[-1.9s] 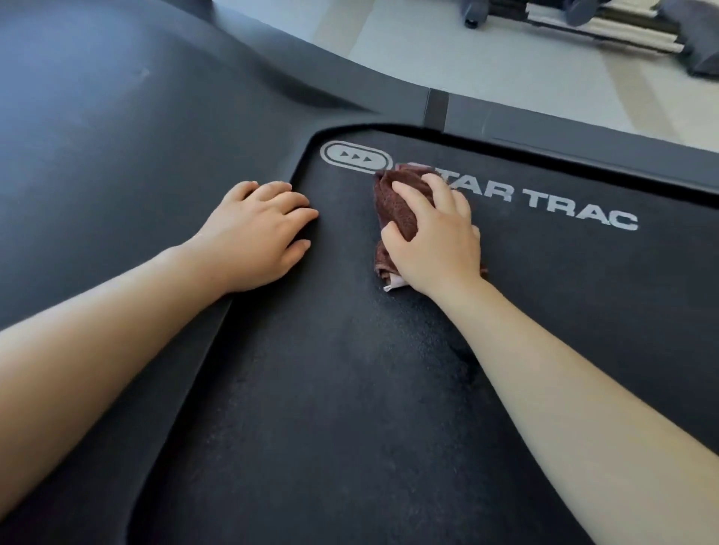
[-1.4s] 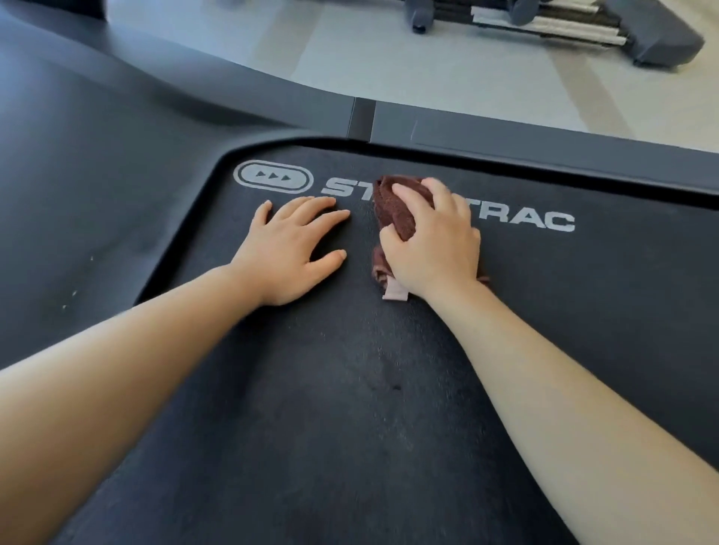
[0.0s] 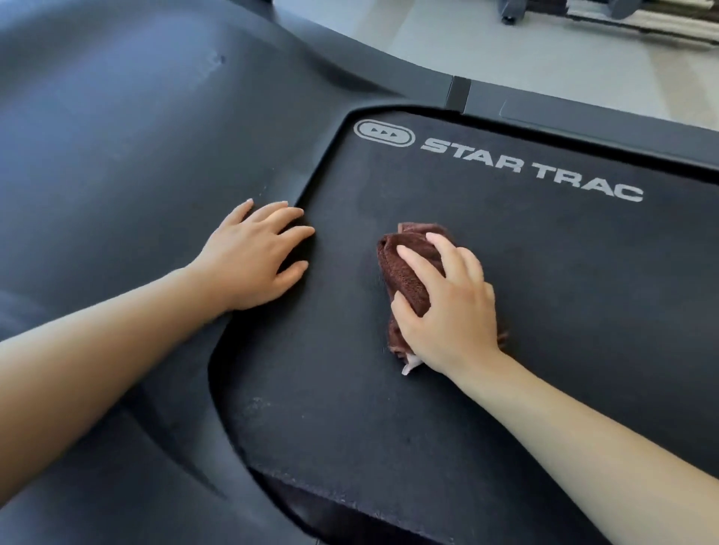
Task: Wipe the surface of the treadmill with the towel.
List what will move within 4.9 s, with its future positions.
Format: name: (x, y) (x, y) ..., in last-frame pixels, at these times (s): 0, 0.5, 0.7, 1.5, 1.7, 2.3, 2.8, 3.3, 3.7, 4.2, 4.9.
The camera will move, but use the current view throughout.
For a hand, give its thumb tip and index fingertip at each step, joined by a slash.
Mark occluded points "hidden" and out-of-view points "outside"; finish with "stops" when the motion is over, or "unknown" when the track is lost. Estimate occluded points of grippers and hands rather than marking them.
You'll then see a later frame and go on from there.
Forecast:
brown towel: (418, 292) (345, 193) (330, 216) (335, 288) (310, 350) (279, 350) (303, 304) (459, 423) (474, 324) (541, 374) (624, 461)
left hand: (304, 261)/(310, 225) (280, 263)/(293, 223) (269, 257)/(282, 214) (252, 267)/(267, 225) (208, 290)/(232, 248) (187, 297)/(211, 258) (200, 302)/(221, 262) (357, 347)/(373, 302) (384, 355)/(398, 308) (435, 336)/(442, 292) (498, 361)/(502, 314)
right hand: (399, 291)/(401, 247) (323, 185)/(336, 154) (312, 218)/(320, 183) (310, 293)/(319, 246) (284, 361)/(293, 304) (245, 365)/(258, 305) (277, 311)/(289, 259) (445, 435)/(447, 366) (457, 324)/(470, 278) (526, 369)/(541, 322) (603, 463)/(617, 405)

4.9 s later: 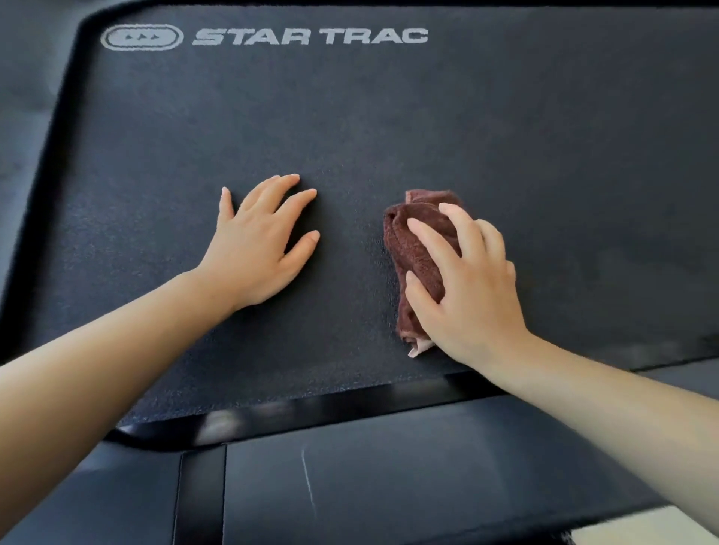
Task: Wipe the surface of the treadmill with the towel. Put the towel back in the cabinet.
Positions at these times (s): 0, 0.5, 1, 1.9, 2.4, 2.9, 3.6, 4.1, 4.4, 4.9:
brown towel: (427, 265) (431, 286) (588, 276) outside outside hidden hidden hidden hidden hidden
left hand: (314, 231)/(311, 188) (370, 234)/(373, 192) (493, 270)/(474, 221) outside outside unknown
right hand: (411, 274)/(413, 224) (411, 286)/(419, 240) (577, 272)/(580, 228) outside outside unknown

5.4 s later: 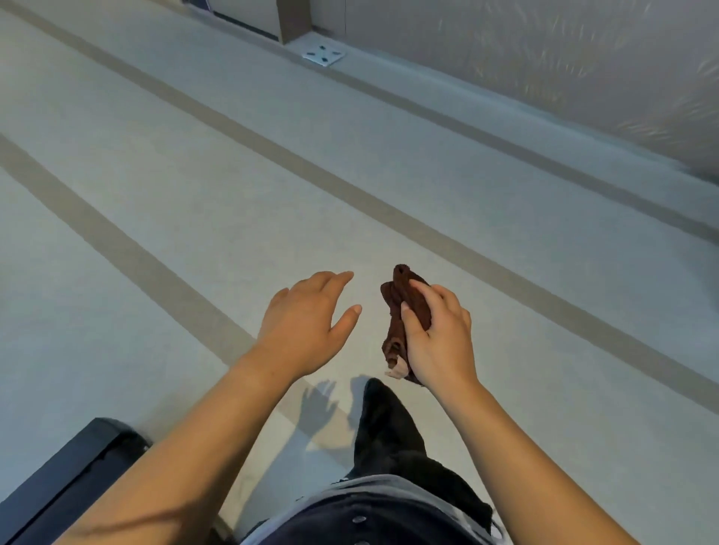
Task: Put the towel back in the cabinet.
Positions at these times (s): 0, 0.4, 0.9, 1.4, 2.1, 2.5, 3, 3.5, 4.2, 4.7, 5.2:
brown towel: (404, 320) (324, 155) (278, 47) (280, 1) outside outside outside outside outside outside outside
left hand: (358, 302)/(351, 267) (274, 145)/(260, 135) (242, 26)/(238, 25) outside outside outside outside outside outside outside outside
right hand: (407, 303)/(412, 279) (319, 140)/(315, 128) (274, 34)/(273, 27) outside outside outside outside outside outside outside outside

